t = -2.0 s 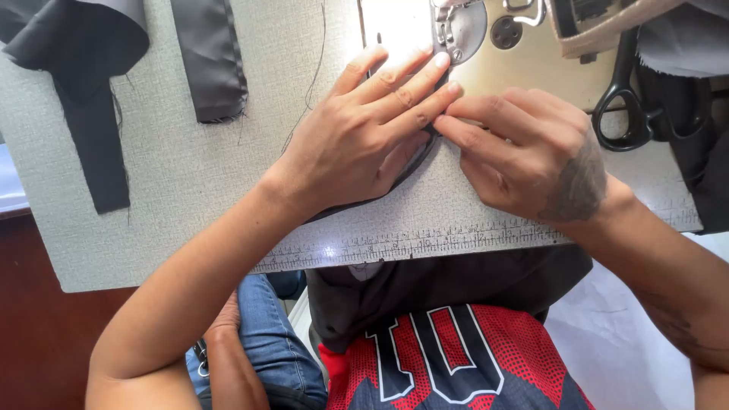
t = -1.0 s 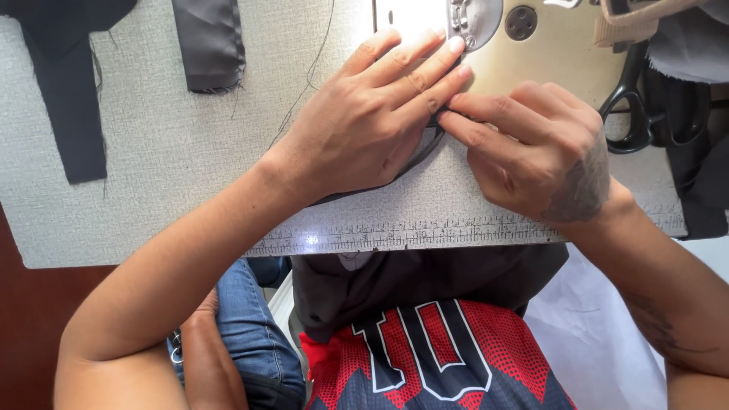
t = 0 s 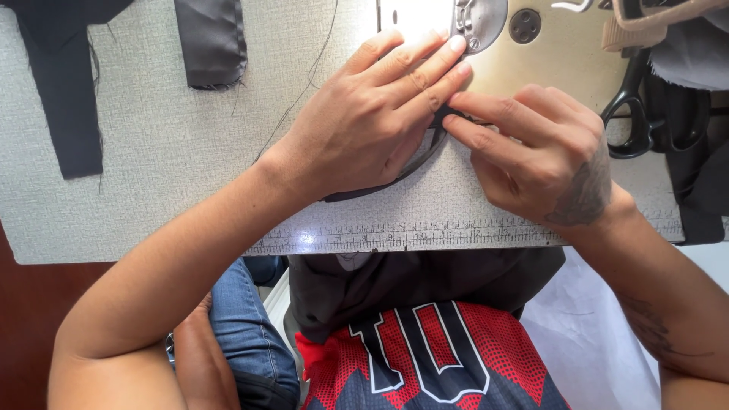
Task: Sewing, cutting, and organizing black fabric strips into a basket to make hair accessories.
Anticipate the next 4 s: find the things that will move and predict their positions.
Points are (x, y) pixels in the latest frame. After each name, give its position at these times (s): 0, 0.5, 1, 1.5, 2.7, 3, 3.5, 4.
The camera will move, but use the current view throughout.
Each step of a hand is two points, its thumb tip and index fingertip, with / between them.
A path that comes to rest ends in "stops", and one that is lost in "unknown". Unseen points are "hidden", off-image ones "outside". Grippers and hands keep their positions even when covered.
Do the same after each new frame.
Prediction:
long narrow black fabric strip: (437, 137) (439, 130) (440, 123) (448, 109) (452, 104) (459, 65) (464, 56) (461, 42)
left hand: (432, 110)/(472, 64) (432, 109)/(465, 76) (426, 107)/(462, 86) (416, 113)/(465, 77) (423, 112)/(470, 79) (416, 113)/(471, 73) (424, 111)/(468, 66) (421, 94)/(454, 64)
right hand: (489, 120)/(447, 122) (485, 119)/(447, 118) (481, 125)/(447, 126) (483, 128)/(448, 128) (491, 123)/(452, 124) (488, 122)/(455, 123) (490, 111)/(453, 99) (493, 108)/(457, 89)

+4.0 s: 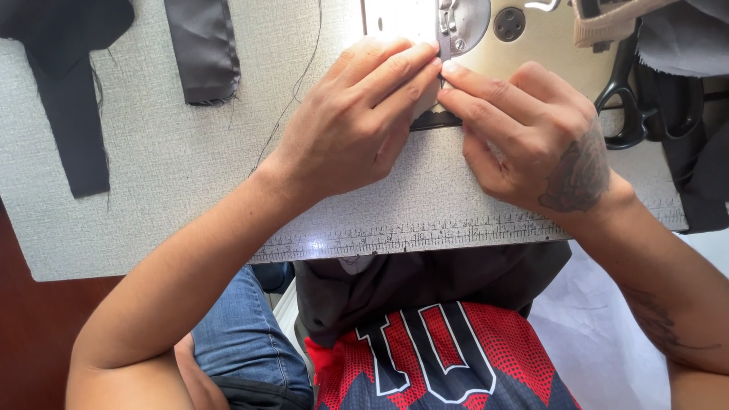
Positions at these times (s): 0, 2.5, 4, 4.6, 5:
long narrow black fabric strip: (444, 46) outside outside (334, 59) (338, 75)
black tailor's scissors: (629, 87) (629, 87) (648, 163) (455, 252) (446, 251)
left hand: (409, 98)/(438, 68) (377, 179)/(340, 142) (352, 146)/(367, 151) (350, 145)/(362, 164) (348, 145)/(361, 160)
right hand: (481, 108)/(443, 92) outside/(690, 342) (669, 211)/(639, 197) (494, 342)/(478, 309) (463, 335)/(462, 304)

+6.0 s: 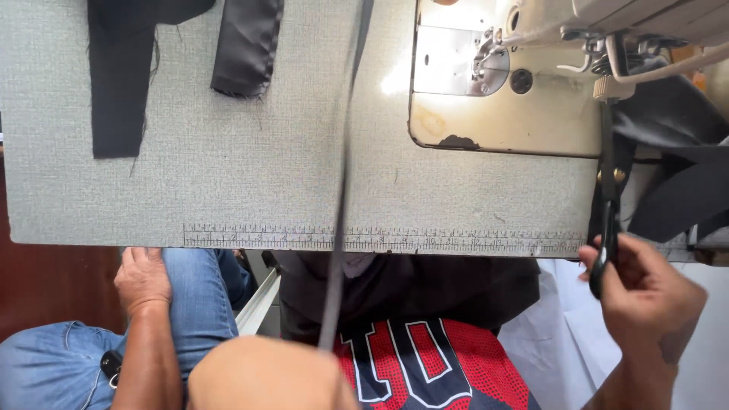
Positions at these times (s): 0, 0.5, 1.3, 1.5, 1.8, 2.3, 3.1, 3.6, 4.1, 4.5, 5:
long narrow black fabric strip: (344, 171) (331, 183) (303, 258) (303, 255) (311, 246) (387, 144) (340, 142) (324, 144) (329, 147) (316, 151) (301, 161)
black tailor's scissors: (608, 199) (630, 177) stops
left hand: (150, 251)/(152, 249) (176, 245)/(168, 226) unknown
right hand: (588, 252)/(596, 240) (581, 251)/(578, 215) (592, 330)/(578, 332) (616, 317)/(600, 322) (604, 283)/(597, 285) (562, 250)/(555, 234) (537, 239)/(530, 226) (536, 221)/(531, 216) (630, 195)/(605, 209) (520, 212)/(517, 209) (530, 214)/(524, 218)

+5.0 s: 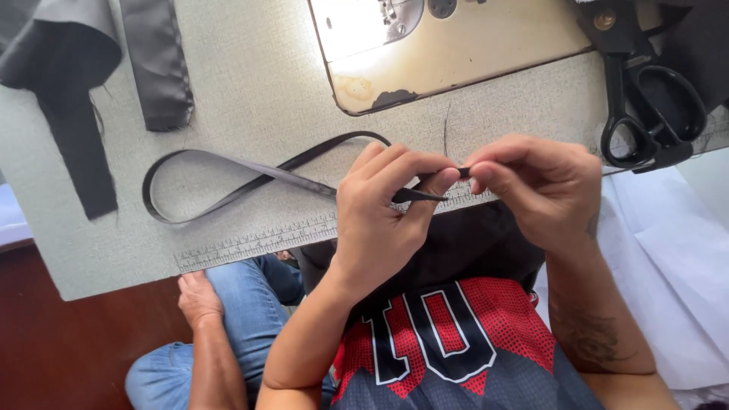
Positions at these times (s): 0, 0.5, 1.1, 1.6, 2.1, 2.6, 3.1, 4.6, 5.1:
long narrow black fabric strip: (203, 182) (160, 193) (147, 197) (147, 200) (147, 199) (145, 202) (129, 222) (144, 164) (135, 164)
black tailor's scissors: (627, 66) (628, 67) (548, 224) (506, 233) (506, 227) (603, 88) (607, 12) stops
left hand: (448, 171)/(449, 176) (403, 164)/(404, 179) (383, 158)/(385, 171) (381, 160)/(384, 170) (378, 160)/(381, 170) (381, 175)/(385, 163) (348, 148)/(376, 129) (346, 62)/(347, 63) (341, 59)/(340, 62)
right hand: (483, 157)/(480, 162) (622, 135)/(652, 88) (575, 316)/(565, 270) (508, 301)/(525, 274) (506, 291)/(524, 278) (582, 154)/(617, 137) (569, 90)/(568, 58) outside unknown

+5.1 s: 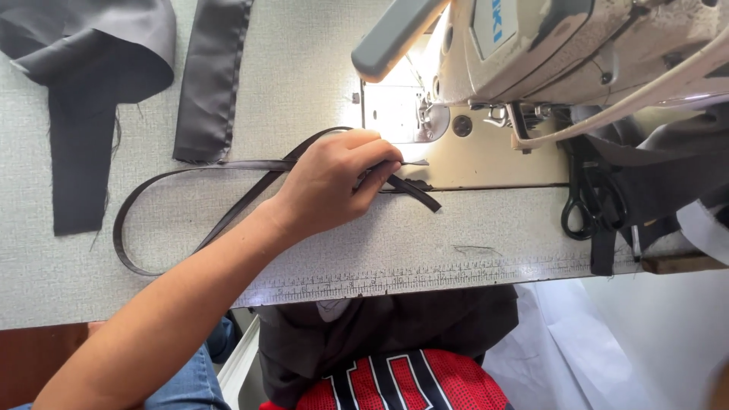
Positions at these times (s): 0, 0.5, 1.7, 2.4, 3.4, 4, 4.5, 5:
long narrow black fabric strip: (171, 207) (159, 216) (168, 235) (191, 213) (179, 231) (179, 202) (187, 187) (296, 169)
left hand: (393, 162)/(393, 165) (390, 174)/(386, 177) (392, 157)/(391, 159) (418, 188)/(421, 204) (425, 190)/(425, 181) (403, 168)/(397, 173) (378, 169)/(363, 179) unknown

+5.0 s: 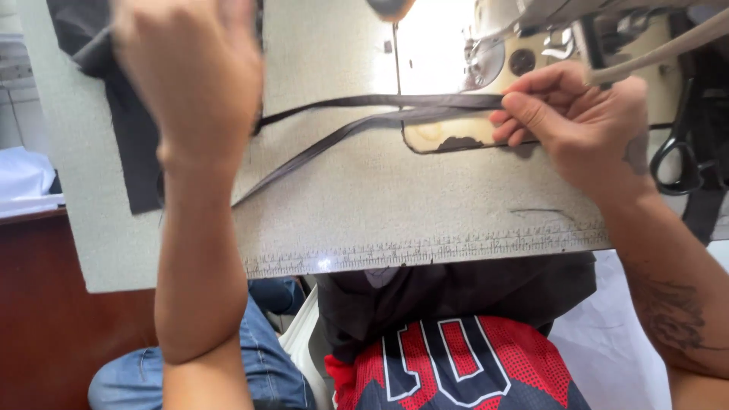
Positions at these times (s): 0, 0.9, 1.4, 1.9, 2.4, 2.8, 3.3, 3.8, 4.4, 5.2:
long narrow black fabric strip: (319, 125) (237, 150) (246, 133) (247, 131) (243, 132) (248, 139) (245, 127) (244, 124) (249, 127) (248, 130)
right hand: (500, 96)/(507, 97) (501, 102)/(504, 101) (504, 107)/(509, 85) (512, 94)/(516, 93) (515, 79)/(518, 90) (494, 54)/(515, 78) (572, 89)/(511, 54) (588, 112)/(509, 50) (495, 47)/(520, 60) (526, 61)/(519, 85)

